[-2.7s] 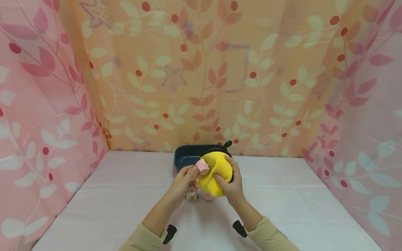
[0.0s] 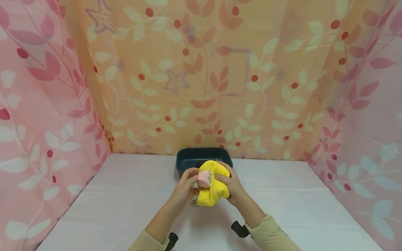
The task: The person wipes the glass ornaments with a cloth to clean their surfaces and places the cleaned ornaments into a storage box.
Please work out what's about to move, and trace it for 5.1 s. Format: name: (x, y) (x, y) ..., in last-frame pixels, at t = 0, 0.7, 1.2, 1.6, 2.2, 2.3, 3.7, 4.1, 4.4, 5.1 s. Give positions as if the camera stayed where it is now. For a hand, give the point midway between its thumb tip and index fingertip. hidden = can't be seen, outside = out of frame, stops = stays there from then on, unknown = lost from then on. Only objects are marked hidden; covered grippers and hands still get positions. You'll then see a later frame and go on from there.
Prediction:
yellow cleaning cloth: (214, 183) (212, 180) (211, 179) (210, 180) (212, 179) (212, 179) (230, 179) stops
glass snow globe with pink base: (200, 180) (200, 178) (198, 178) (197, 174) (200, 174) (200, 174) (189, 161) (191, 160) (193, 162) (193, 164)
left hand: (198, 174) (198, 173) (195, 173) (195, 171) (197, 170) (198, 171) (187, 158) (191, 157) (192, 159) (192, 164)
right hand: (214, 170) (213, 167) (214, 167) (212, 167) (215, 167) (215, 167) (235, 167) stops

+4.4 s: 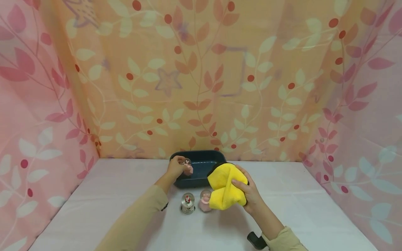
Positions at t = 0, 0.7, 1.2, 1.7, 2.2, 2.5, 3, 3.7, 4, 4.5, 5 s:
glass snow globe with white base: (188, 203) (188, 203) (188, 203) (188, 203) (188, 203) (188, 203) (188, 203) (187, 202) (187, 201) (185, 199) (183, 190)
left hand: (187, 164) (186, 168) (184, 165) (170, 165) (173, 178) (176, 190) (181, 202) (187, 206) (187, 205) (187, 203) (185, 195)
right hand: (233, 174) (234, 175) (234, 176) (235, 176) (238, 176) stops

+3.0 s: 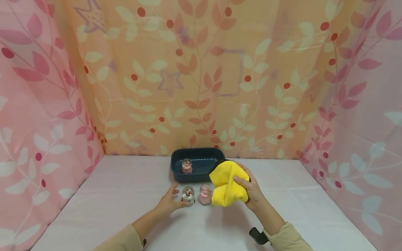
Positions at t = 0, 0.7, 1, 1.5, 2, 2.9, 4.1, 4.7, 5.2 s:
yellow cleaning cloth: (229, 183) (230, 182) (230, 183) (229, 184) (229, 183) (225, 178) (218, 170) (211, 173) (215, 173)
glass snow globe with white base: (188, 196) (188, 195) (188, 195) (185, 193) (183, 184) (185, 178) (199, 171) (198, 173) (202, 175)
left hand: (181, 195) (187, 199) (187, 198) (187, 196) (185, 188) (188, 182) (199, 175) stops
right hand: (235, 171) (237, 171) (236, 172) (236, 173) (236, 171) (232, 167) (222, 161) (208, 167) (215, 164)

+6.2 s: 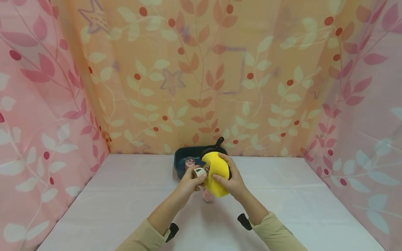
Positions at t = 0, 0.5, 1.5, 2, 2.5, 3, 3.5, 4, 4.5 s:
right hand: (216, 166) (213, 168) (226, 162) (213, 168) (212, 169) (220, 166) (221, 165) (214, 167) (215, 168)

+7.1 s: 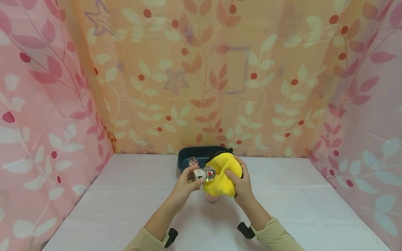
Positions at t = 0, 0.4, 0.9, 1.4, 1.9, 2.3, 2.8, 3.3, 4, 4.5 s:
yellow cleaning cloth: (223, 174) (217, 177) (218, 176) (218, 177) (219, 176) (218, 177) (217, 178) (219, 177) (210, 178) (216, 179)
glass snow globe with white base: (205, 174) (204, 175) (205, 175) (204, 175) (205, 175) (201, 173) (193, 169) (194, 178) (198, 182) (201, 182)
left hand: (201, 173) (202, 176) (205, 175) (203, 173) (201, 171) (198, 170) (193, 167) (193, 171) (202, 181) (201, 179)
right hand: (228, 165) (215, 171) (217, 169) (218, 169) (223, 167) (222, 167) (221, 168) (222, 166) (208, 169) (220, 167)

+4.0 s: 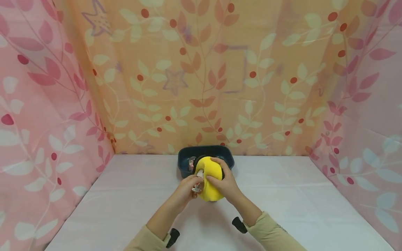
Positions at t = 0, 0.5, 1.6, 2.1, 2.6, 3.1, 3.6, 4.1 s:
yellow cleaning cloth: (210, 178) (216, 179) (216, 179) (216, 178) (214, 179) (221, 176) (213, 180) (215, 179)
right hand: (208, 169) (219, 166) (217, 168) (216, 169) (212, 171) (223, 166) (211, 173) (214, 171)

